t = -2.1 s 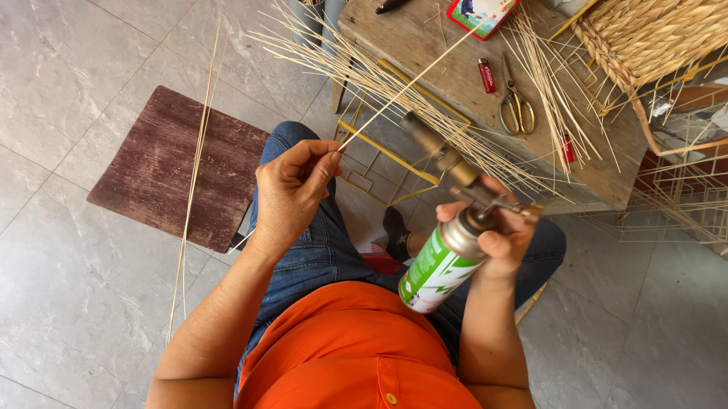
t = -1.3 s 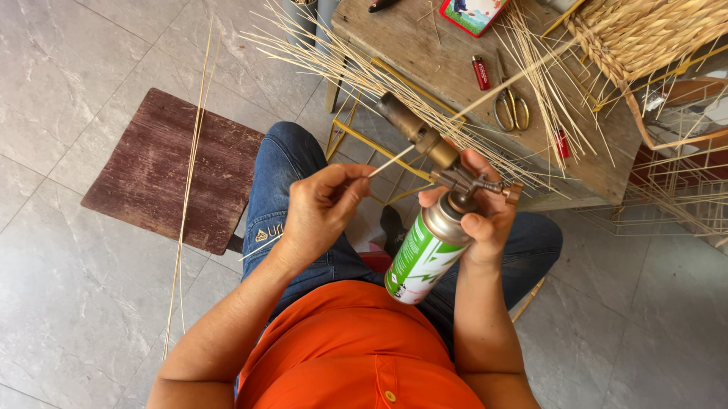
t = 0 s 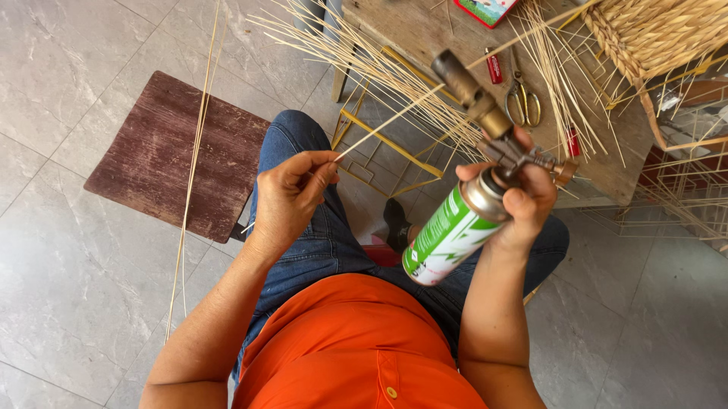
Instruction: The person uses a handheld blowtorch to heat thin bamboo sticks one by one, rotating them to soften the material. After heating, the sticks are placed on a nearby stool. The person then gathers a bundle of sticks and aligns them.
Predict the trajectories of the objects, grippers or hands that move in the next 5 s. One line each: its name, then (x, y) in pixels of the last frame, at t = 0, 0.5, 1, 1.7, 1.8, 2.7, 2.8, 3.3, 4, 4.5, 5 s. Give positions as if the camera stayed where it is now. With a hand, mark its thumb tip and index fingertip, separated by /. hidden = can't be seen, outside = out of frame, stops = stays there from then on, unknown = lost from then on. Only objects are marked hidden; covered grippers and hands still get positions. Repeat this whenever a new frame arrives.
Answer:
blowtorch with green and white gas can: (472, 207) (454, 233) (462, 230) (453, 199) (464, 191) (451, 239) (461, 230) (465, 222) (433, 196) (455, 219) (450, 233)
thin bamboo stick: (409, 107) (380, 100) (378, 108) (438, 145) (437, 142) (382, 105) (388, 105) (390, 123) (412, 137) (388, 119) (385, 105)
left hand: (334, 167)/(337, 156) (328, 149)/(331, 138) (330, 154)/(332, 143) (369, 183)/(377, 170) (357, 183)/(364, 172) (335, 147)/(339, 141) (336, 148)/(340, 142) (347, 163)/(355, 154) (360, 174)/(368, 159) (336, 153)/(340, 145) (329, 143)/(332, 138)
right hand: (512, 193)/(513, 130) (477, 223)/(478, 166) (494, 220)/(495, 160) (481, 178)/(477, 122) (497, 172)/(496, 114) (472, 228)/(469, 171) (486, 217)/(483, 162) (502, 205)/(496, 145) (456, 175)/(454, 117) (485, 206)/(485, 143) (472, 223)/(471, 167)

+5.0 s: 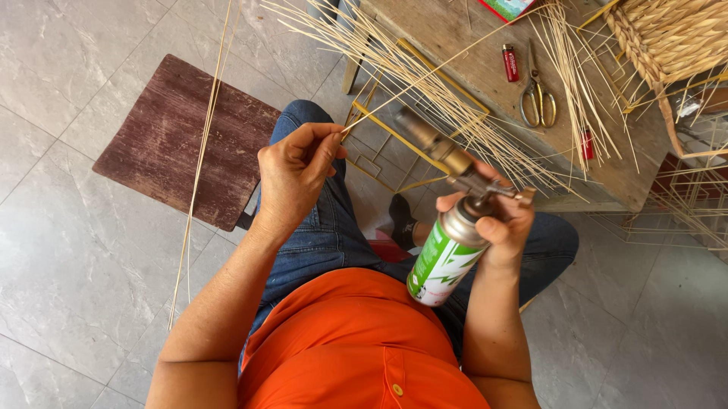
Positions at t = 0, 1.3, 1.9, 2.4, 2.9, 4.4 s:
blowtorch with green and white gas can: (457, 231) (448, 181) (439, 188) (443, 189) (462, 203) (574, 237)
thin bamboo stick: (396, 97) (391, 160) (408, 183) (408, 152) (425, 114) (386, 72)
left hand: (337, 134)/(341, 129) (275, 205)/(282, 199) (359, 208)/(359, 173) (319, 178)/(315, 138) (350, 149)/(357, 135) (303, 79)/(318, 73)
right hand: (481, 221)/(481, 163) (478, 157)/(468, 91) (455, 168)/(453, 106) (460, 168)/(465, 108) (486, 188)/(494, 122) (630, 238)/(648, 188)

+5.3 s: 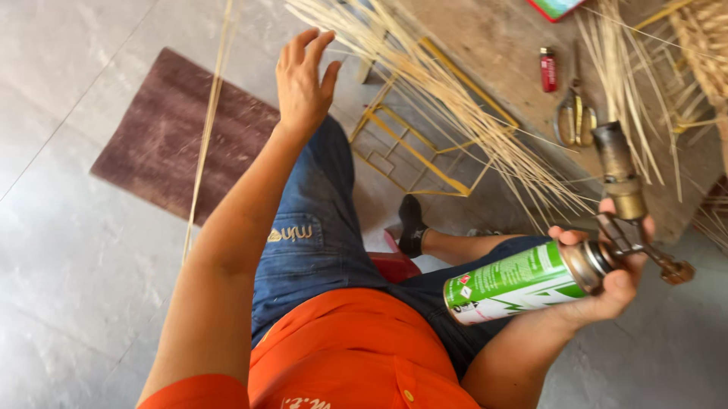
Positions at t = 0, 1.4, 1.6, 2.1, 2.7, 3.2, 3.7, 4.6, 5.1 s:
blowtorch with green and white gas can: (565, 270) (535, 269) (535, 268) (526, 266) (495, 260) (564, 240) (513, 254) (544, 218) (537, 230)
pair of thin bamboo sticks: (207, 131) (189, 152) (183, 144) (205, 139) (380, 132) (392, 138) (389, 135) (399, 142) (399, 142)
left hand: (334, 63)/(326, 32) (200, 144)/(195, 150) (186, 138)/(187, 142) (208, 153)/(211, 135) (296, 189)/(302, 173) (299, 196)/(303, 179) (298, 196)/(301, 178) (299, 201)/(305, 183) (303, 196)/(311, 181)
right hand: (625, 274)/(643, 222) (588, 272)/(608, 211) (586, 271)/(604, 206) (574, 267)/(589, 201) (525, 259)/(545, 189) (625, 241)/(643, 177) (547, 251)/(564, 183) (598, 214)/(607, 151) (590, 225)/(596, 163)

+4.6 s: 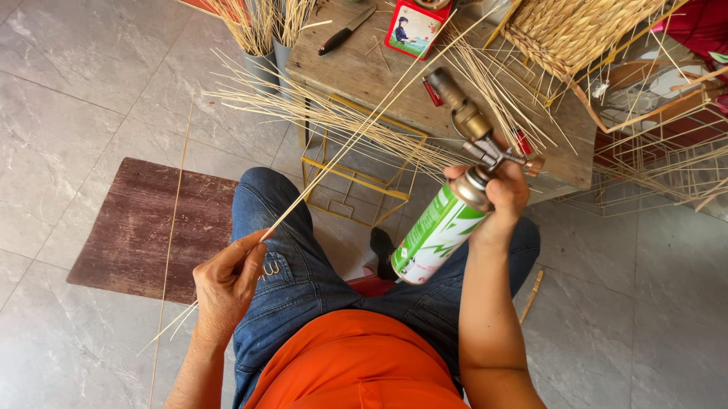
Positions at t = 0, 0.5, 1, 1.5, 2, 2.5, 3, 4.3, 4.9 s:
blowtorch with green and white gas can: (463, 199) (462, 210) (450, 229) (441, 237) (434, 246) (455, 229) (412, 258) (404, 249) (448, 220)
pair of thin bamboo sticks: (324, 170) (324, 169) (311, 171) (311, 171) (309, 170) (313, 165) (310, 164) (311, 168) (214, 123)
left hand: (263, 246)/(264, 229) (265, 239)/(268, 225) (267, 230)/(268, 215) (268, 229)/(269, 215) (269, 224)/(271, 209) (276, 216)/(279, 201) (286, 200)/(287, 187) (303, 183)/(310, 176) (231, 139)/(237, 122)
right hand: (495, 182)/(489, 135) (493, 192)/(486, 145) (479, 214)/(472, 161) (466, 223)/(459, 169) (457, 229)/(453, 176) (484, 217)/(483, 162) (427, 244)/(422, 193) (411, 231)/(417, 176) (484, 198)/(480, 152)

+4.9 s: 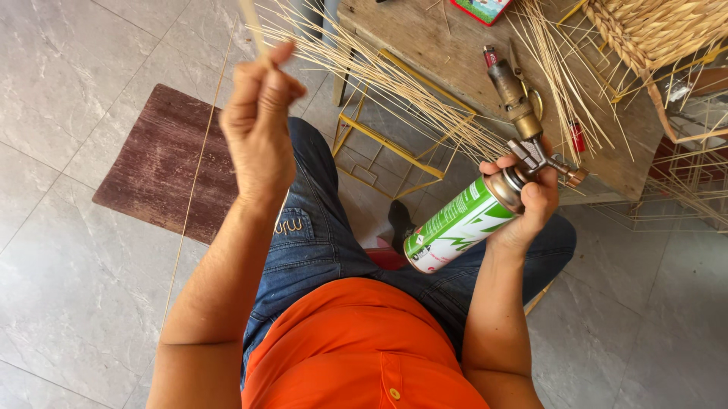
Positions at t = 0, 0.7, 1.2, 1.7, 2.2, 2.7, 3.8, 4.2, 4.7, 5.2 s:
blowtorch with green and white gas can: (487, 201) (447, 201) (437, 195) (440, 196) (464, 211) (451, 215) (525, 172) (490, 197) (494, 194) (446, 227)
pair of thin bamboo sticks: (265, 57) (340, 108) (379, 149) (410, 158) (346, 128) (357, 125) (368, 126) (362, 126) (358, 126) (353, 129)
left hand: (280, 78)/(289, 61) (340, 115)/(339, 103) (390, 166)/(393, 152) (378, 175)/(386, 155) (319, 157)/(327, 148) (316, 160)/(324, 149) (307, 172)/(314, 162) (310, 168)/(315, 159) stops
right hand: (532, 183)/(535, 134) (489, 184)/(480, 119) (463, 173)/(445, 150) (468, 169)/(446, 148) (492, 192)/(487, 145) (471, 197)/(469, 150) (569, 156)/(566, 119) (523, 179)/(521, 135) (529, 180)/(534, 133) (460, 216)/(459, 167)

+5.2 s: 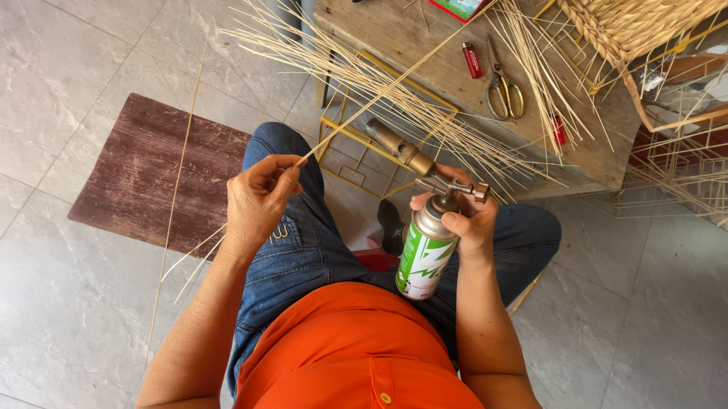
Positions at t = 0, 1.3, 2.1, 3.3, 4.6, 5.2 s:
blowtorch with green and white gas can: (432, 227) (501, 236) (483, 238) (444, 248) (476, 224) (474, 229)
thin bamboo stick: (177, 178) (177, 178) (184, 169) (275, 170) (322, 147) (336, 145)
left hand: (295, 167)/(299, 160) (390, 102)/(405, 100) (204, 150)/(176, 142) (276, 176)/(277, 168) (280, 186)/(283, 178) (279, 193)/(281, 186)
right hand: (446, 216)/(443, 167) (539, 226)/(558, 177) (517, 227)/(529, 178) (465, 234)/(475, 182) (509, 216)/(533, 154) (498, 219)/(517, 157)

